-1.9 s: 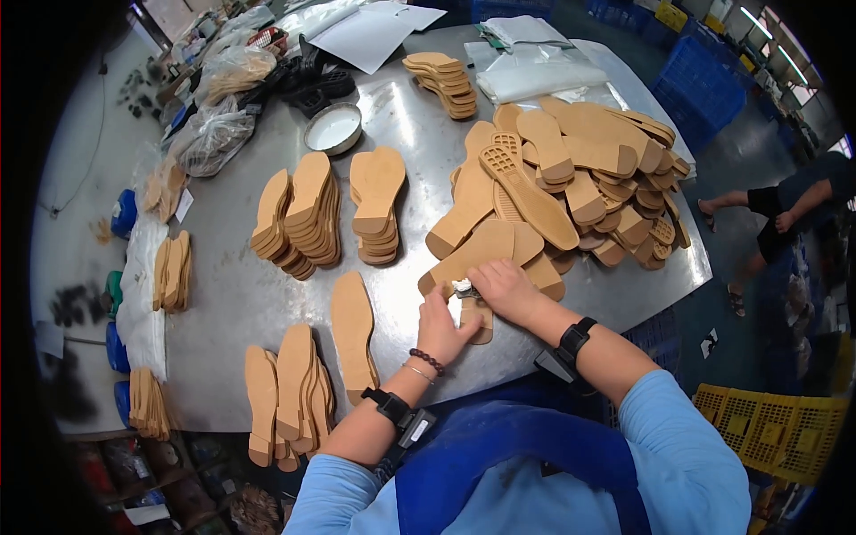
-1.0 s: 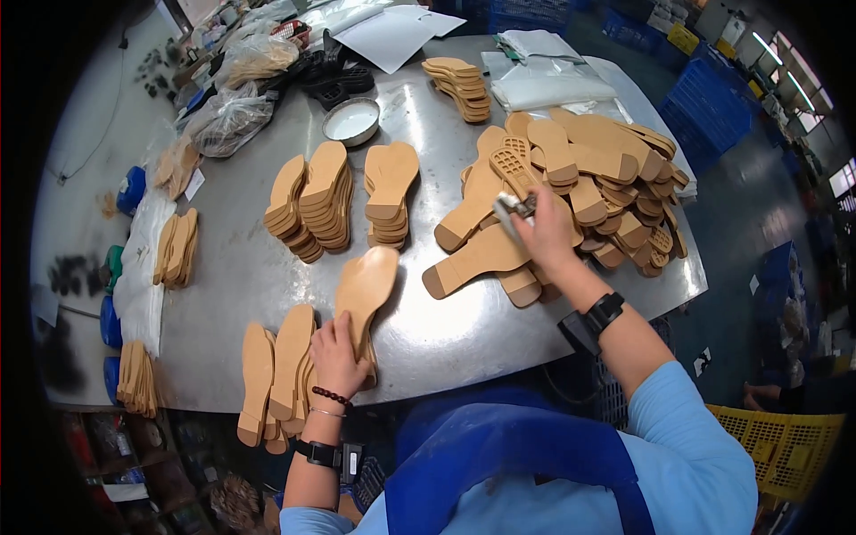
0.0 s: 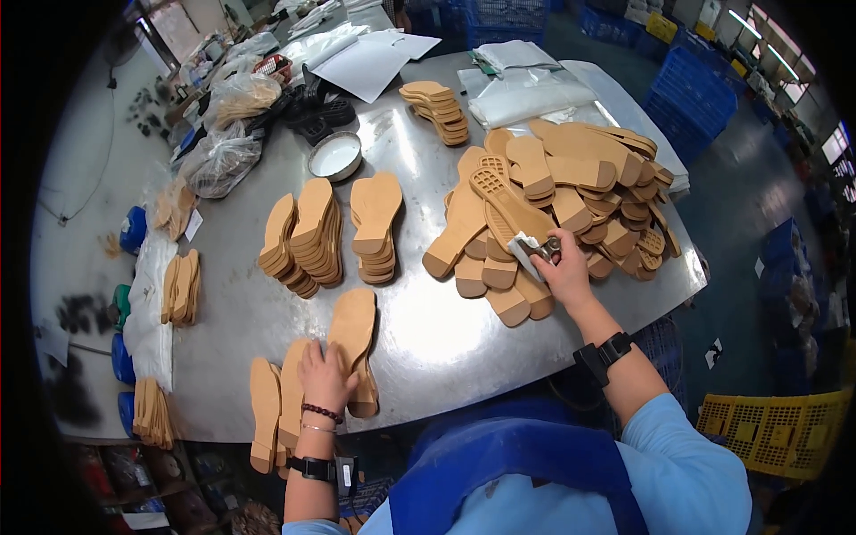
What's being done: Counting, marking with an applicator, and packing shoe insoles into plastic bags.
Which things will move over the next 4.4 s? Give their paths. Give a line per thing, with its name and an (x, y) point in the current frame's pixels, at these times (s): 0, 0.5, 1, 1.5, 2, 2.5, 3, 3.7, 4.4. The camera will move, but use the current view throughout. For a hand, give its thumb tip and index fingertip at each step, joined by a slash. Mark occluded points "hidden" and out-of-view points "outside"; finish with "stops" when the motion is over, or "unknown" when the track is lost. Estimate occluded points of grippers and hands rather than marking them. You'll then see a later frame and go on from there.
metal clip applicator with white pad: (534, 250) (531, 255) (414, 361) (436, 317) (458, 272) (381, 334) (429, 292) (459, 288) (565, 251)
tan shoe sole: (457, 225) (466, 233) (415, 345) (415, 343) (378, 214) stops
tan shoe sole: hidden hidden (456, 392) (461, 396) (461, 396) (429, 366) (394, 344) (335, 356) (335, 356)
tan shoe sole: hidden hidden hidden hidden (479, 375) (479, 375) (479, 375) (444, 363) hidden
tan sole with waffle heel: (511, 207) (511, 207) (511, 207) (511, 207) (511, 207) (511, 207) (511, 207) (511, 207) (501, 227)
left hand: (356, 373)/(336, 339) (465, 245)/(440, 218) (428, 389)/(389, 358) (419, 410)/(398, 390) (369, 273)/(371, 262) (439, 386)/(449, 377) (420, 404)/(437, 386) (472, 381)/(487, 359) (461, 238)/(494, 217)
right hand: (534, 258)/(550, 236) (523, 265)/(541, 243) (432, 361)/(417, 348) (407, 356)/(397, 348) (459, 285)/(466, 258) (394, 339)/(382, 330) (441, 299)/(431, 281) (467, 294)/(469, 267) (569, 251)/(582, 240)

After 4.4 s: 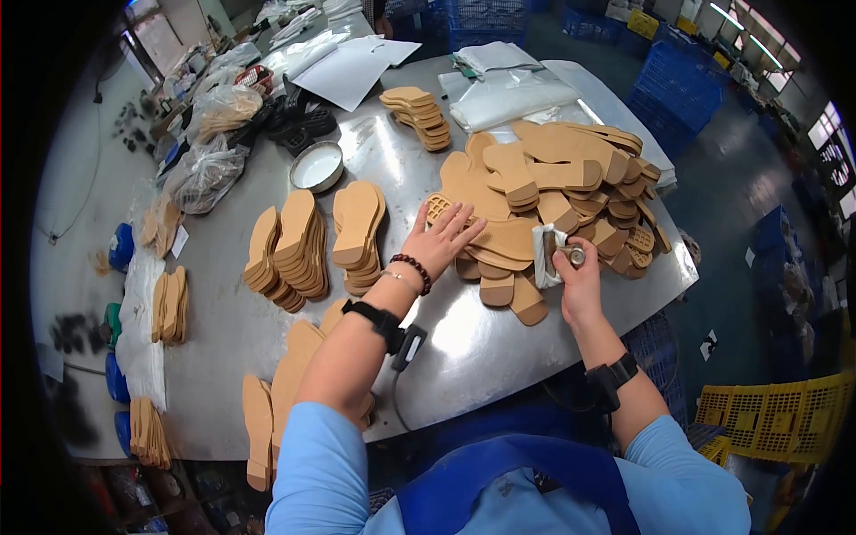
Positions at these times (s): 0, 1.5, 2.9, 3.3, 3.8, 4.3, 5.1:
metal clip applicator with white pad: (554, 254) (442, 277) (528, 249) (527, 257) (499, 356) (442, 272) (467, 232)
tan sole with waffle heel: (487, 233) (385, 346) hidden hidden hidden hidden hidden
tan shoe sole: hidden hidden (468, 228) (462, 223) (454, 301) (442, 312) (394, 310)
left hand: (447, 245)/(480, 222) (421, 423)/(423, 396) (326, 403)/(310, 374) (461, 240)/(431, 230) (441, 340)/(405, 308) (475, 367)/(437, 319) (399, 376)/(357, 338)
right hand: (558, 254)/(570, 241) (440, 291)/(447, 266) (526, 244)/(540, 237) (538, 243)/(526, 246) (496, 337)/(495, 329) (453, 277)/(451, 254) (470, 246)/(475, 225)

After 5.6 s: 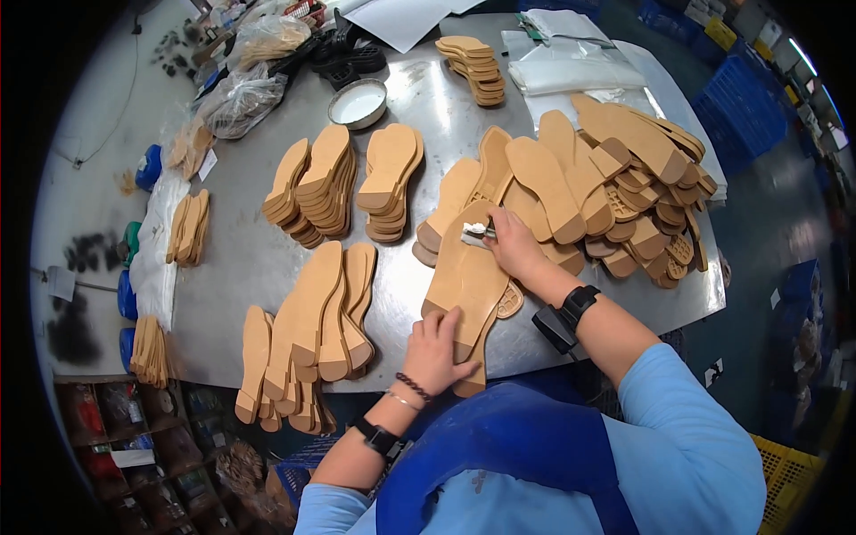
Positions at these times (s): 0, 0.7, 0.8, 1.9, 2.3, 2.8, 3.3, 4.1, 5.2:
metal clip applicator with white pad: (477, 234) (510, 218) (513, 222) (455, 229) (456, 274) (456, 328) (506, 284) (504, 202) (431, 238)
tan shoe sole: (479, 297) (441, 253) (414, 206) (372, 162) (372, 162) (372, 162) (372, 162) hidden hidden
tan shoe sole: (449, 267) (449, 267) (449, 267) (451, 263) (300, 298) (297, 309) (297, 309) (297, 309) hidden
tan shoe sole: (473, 372) (473, 372) (473, 372) (473, 372) (473, 372) (473, 372) (440, 311) (372, 163) (372, 163)
tan shoe sole: hidden hidden hidden hidden hidden hidden hidden (456, 192) (453, 222)
left hand: (465, 359)/(447, 309) (418, 310)/(392, 260) (401, 267)/(373, 219) (433, 296)/(434, 287) (294, 340)/(288, 318) (445, 355)/(438, 334) (429, 328)/(426, 324) (482, 234)/(470, 196) (429, 266)/(443, 263)
right hand: (492, 242)/(491, 224) (508, 224)/(522, 205) (511, 228)/(525, 207) (467, 236)/(470, 211) (468, 330)/(463, 312) (472, 331)/(462, 319) (509, 291)/(515, 263) (506, 187)/(517, 188) (450, 224)/(441, 210)

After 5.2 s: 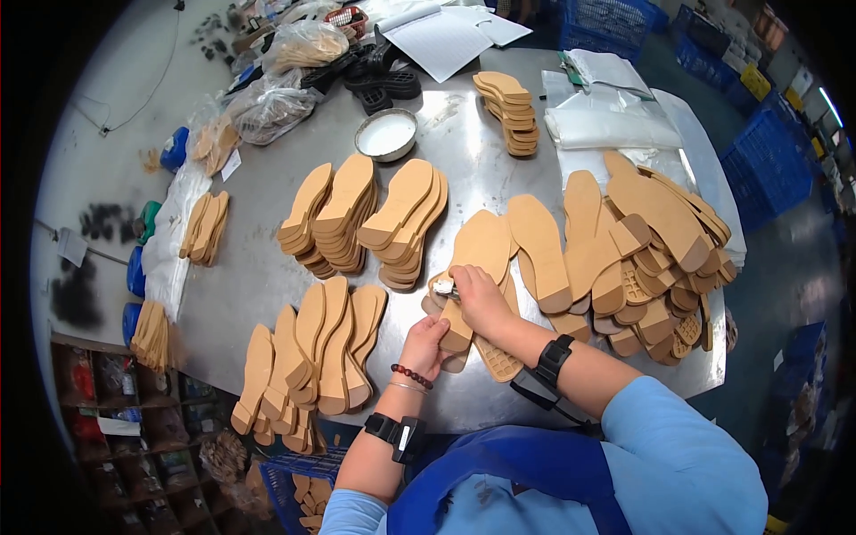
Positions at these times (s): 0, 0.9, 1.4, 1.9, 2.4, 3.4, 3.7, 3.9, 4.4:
metal clip applicator with white pad: (447, 288) (527, 200) (471, 275) (443, 261) (447, 283) (536, 346) hidden hidden hidden
tan shoe sole: (471, 274) (285, 345) (277, 354) hidden hidden hidden hidden hidden hidden
tan shoe sole: hidden (488, 257) (490, 253) (293, 326) (292, 348) hidden hidden hidden hidden
tan shoe sole: hidden hidden (426, 242) (426, 242) (426, 242) (391, 195) (398, 189) hidden hidden
stack of tan soles: (407, 238) (407, 238) (407, 238) (407, 238) (407, 238) (407, 238) (407, 238) (426, 225) (423, 227)
left hand: (441, 315)/(456, 312) (292, 364)/(281, 348) (473, 306)/(457, 256) (296, 389)/(284, 359) (362, 352)/(357, 325) (399, 218)/(394, 204) (412, 200)/(402, 188) (414, 207)/(419, 194) (403, 202)/(419, 213)
right hand: (468, 275)/(461, 261) (534, 202)/(535, 193) (480, 272)/(482, 255) (459, 259)/(451, 245) (461, 279)/(452, 263) (536, 338)/(555, 298) (471, 216)/(468, 237) (448, 195)/(432, 212) (424, 217)/(428, 218)

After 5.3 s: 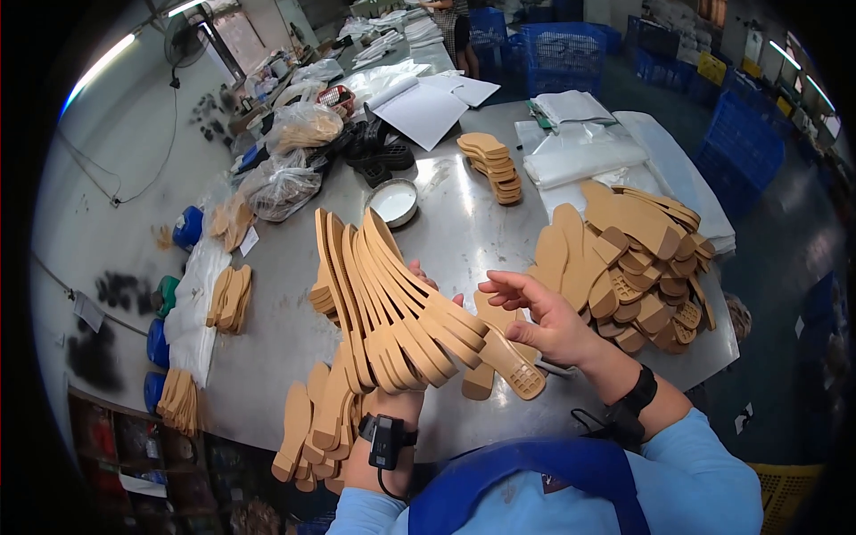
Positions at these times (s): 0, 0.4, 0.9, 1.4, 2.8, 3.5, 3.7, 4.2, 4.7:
stack of tan soles: (395, 310) (406, 335) (420, 338) (406, 308) (405, 274) stops
left hand: (377, 296)/(414, 267) (370, 322)/(410, 289) (370, 332)/(407, 297) (396, 324)/(427, 288) (314, 328)/(317, 325) (325, 399)/(315, 380) (334, 384)/(310, 381) (317, 400)/(318, 380) (276, 404)/(317, 375)
right hand: (502, 335)/(491, 273) (495, 378)/(469, 378) (472, 403)/(470, 364) (438, 328)/(437, 265) (446, 263)/(467, 249) (386, 451)/(341, 437) (376, 454)/(348, 435) (364, 439)/(353, 418) (330, 469)/(315, 446)

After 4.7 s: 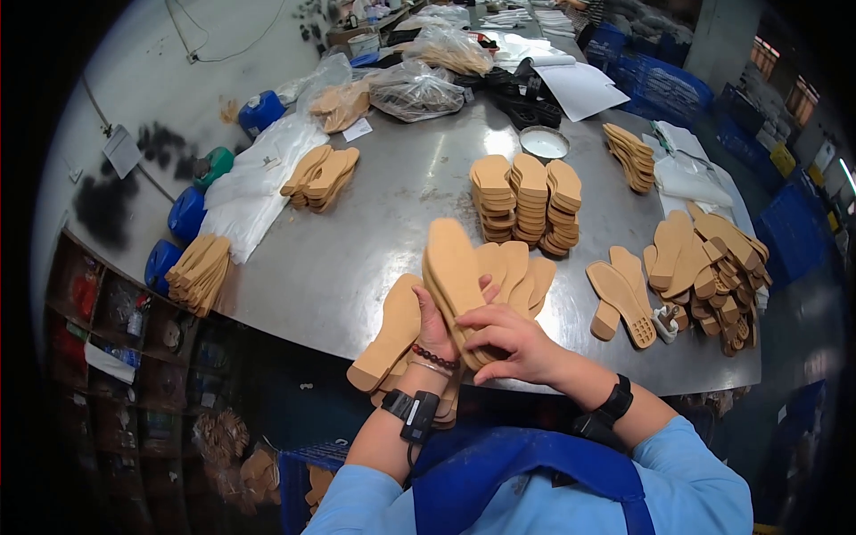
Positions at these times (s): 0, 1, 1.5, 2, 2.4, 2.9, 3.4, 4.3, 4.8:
bunch of tan soles: (457, 292) (392, 322) (412, 332) (408, 322) (424, 327) (406, 328) (423, 314) (507, 184) (515, 190)
pair of tan soles: (497, 286) (497, 285) (498, 293) (512, 295) (506, 285) hidden hidden hidden hidden
pair of tan soles: hidden hidden hidden hidden hidden (515, 297) (529, 271) (550, 173) (565, 190)
left hand: (412, 283)/(466, 267) (350, 315)/(396, 296) (365, 313)/(419, 302) (363, 326)/(414, 303) (387, 330)/(432, 306) (358, 336)/(419, 317) (379, 313)/(420, 289) (502, 159)/(489, 145) (465, 170)/(456, 169)
right hand: (482, 371)/(478, 338) (464, 330)/(476, 289) (480, 330)/(488, 294) (517, 341)/(521, 311) (511, 328)/(517, 293) (515, 339)/(528, 310) (522, 325)/(532, 286) (536, 183)/(549, 170) (571, 172)/(565, 178)

